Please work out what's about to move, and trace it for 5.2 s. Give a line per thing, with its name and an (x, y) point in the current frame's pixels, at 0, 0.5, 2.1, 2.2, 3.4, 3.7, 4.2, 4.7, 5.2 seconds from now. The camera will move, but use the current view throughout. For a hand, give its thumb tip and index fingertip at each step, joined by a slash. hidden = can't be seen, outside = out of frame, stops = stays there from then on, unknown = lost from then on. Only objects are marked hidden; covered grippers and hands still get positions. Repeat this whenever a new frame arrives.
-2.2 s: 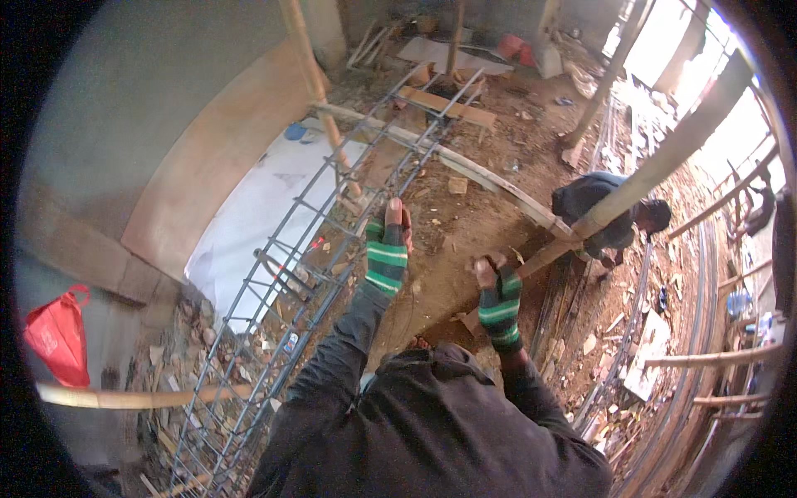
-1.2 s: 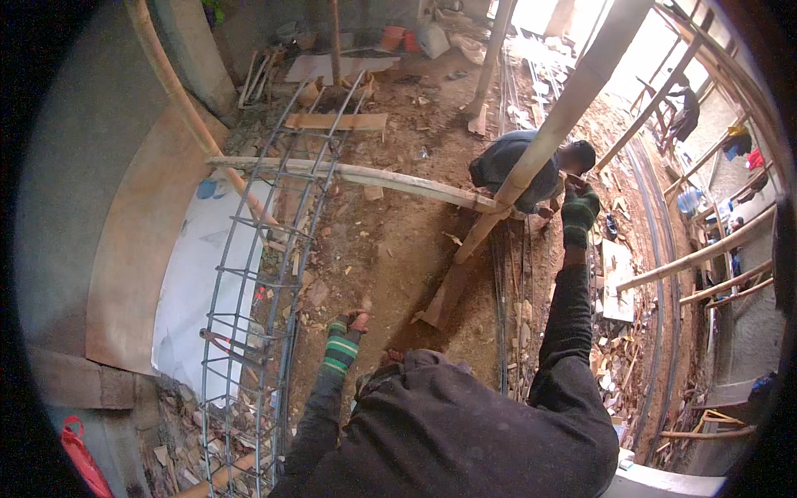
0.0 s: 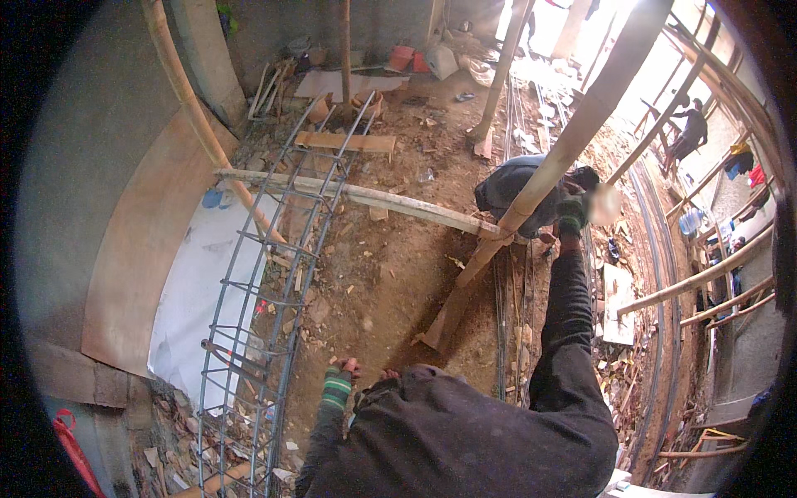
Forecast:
thin metal tie wire: hidden hidden (343, 266) (344, 267) (397, 268) hidden hidden hidden (216, 493)
left hand: (351, 356)/(352, 357) (352, 359)/(353, 360) (353, 327)/(373, 333) (358, 331)/(377, 330) (399, 335)/(401, 327) (376, 346)/(387, 341) (327, 392)/(321, 379) (286, 476)/(276, 469) outside
right hand: (563, 181)/(568, 180) (561, 176)/(567, 174) (342, 124)/(342, 129) (340, 122)/(341, 126) (423, 115)/(422, 108) (382, 137)/(394, 114) (240, 157)/(244, 169) (161, 366)/(156, 364) (197, 477)/(199, 479)

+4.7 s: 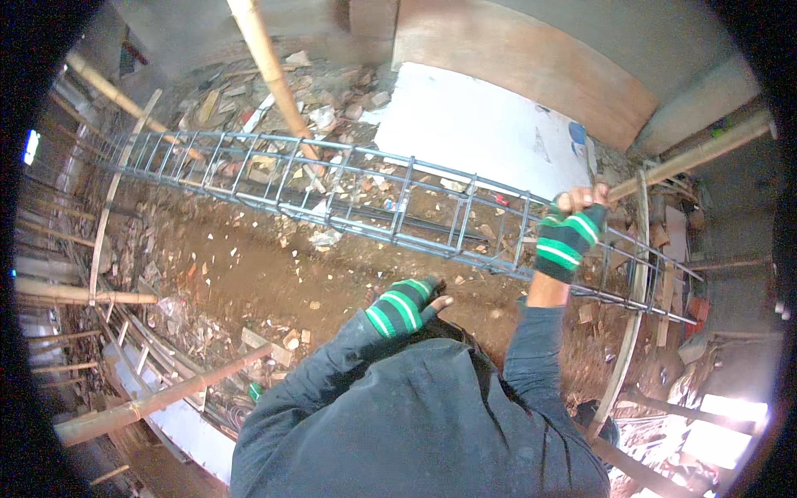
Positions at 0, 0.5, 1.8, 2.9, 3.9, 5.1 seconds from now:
thin metal tie wire: hidden (391, 191) (418, 177) (417, 173) stops
left hand: (445, 301)/(444, 283) (375, 213)/(381, 189) (407, 184)/(401, 191) (418, 178)/(415, 181) (404, 178)/(406, 184) (406, 180)/(408, 183)
right hand: (603, 194)/(600, 184) (410, 165)/(402, 166) (431, 170)/(439, 170) (411, 163)/(413, 159) (408, 159)/(416, 158) (417, 159)/(420, 159)

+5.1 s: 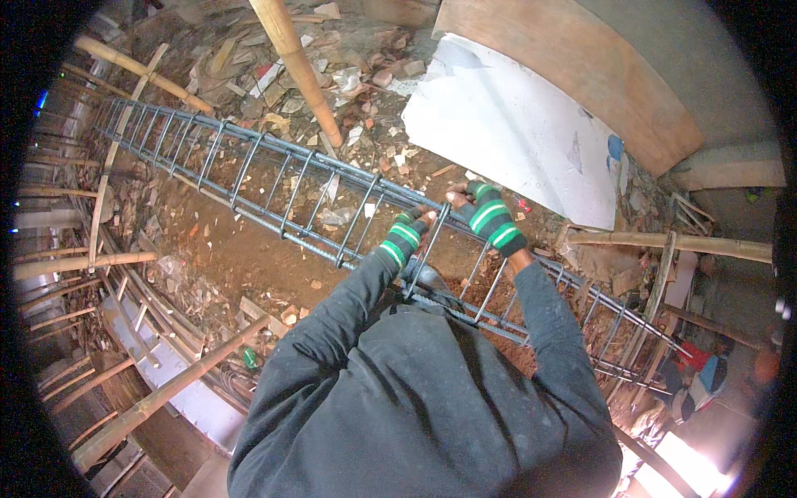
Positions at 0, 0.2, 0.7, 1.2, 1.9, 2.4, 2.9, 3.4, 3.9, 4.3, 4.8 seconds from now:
right hand: (451, 198)/(454, 194) (443, 198)/(451, 190) (445, 199)/(454, 194) (451, 202)/(453, 198) (464, 196)/(464, 193) (462, 208)/(462, 204) (439, 185)/(445, 179) (442, 190)/(438, 179) (438, 196)/(438, 178) (438, 186)/(435, 173) (455, 228)/(454, 216)

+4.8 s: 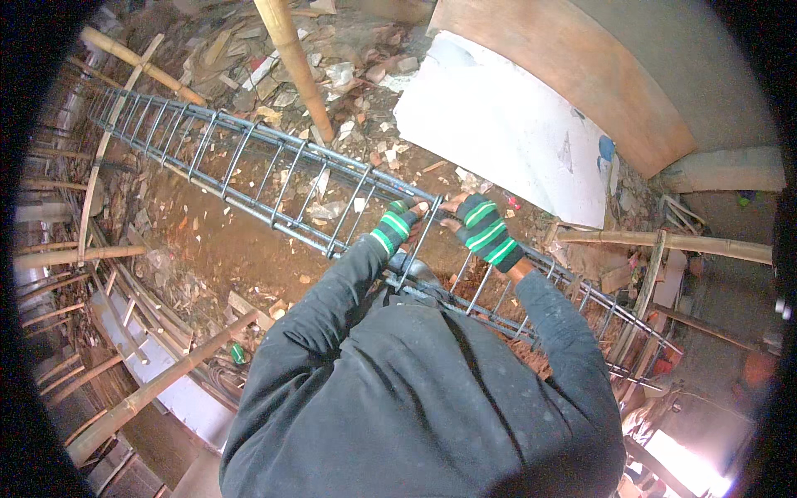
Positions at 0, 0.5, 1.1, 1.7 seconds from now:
left hand: (424, 204)/(429, 206) (426, 206)/(428, 202) (424, 206)/(426, 203) (411, 220)/(420, 211)

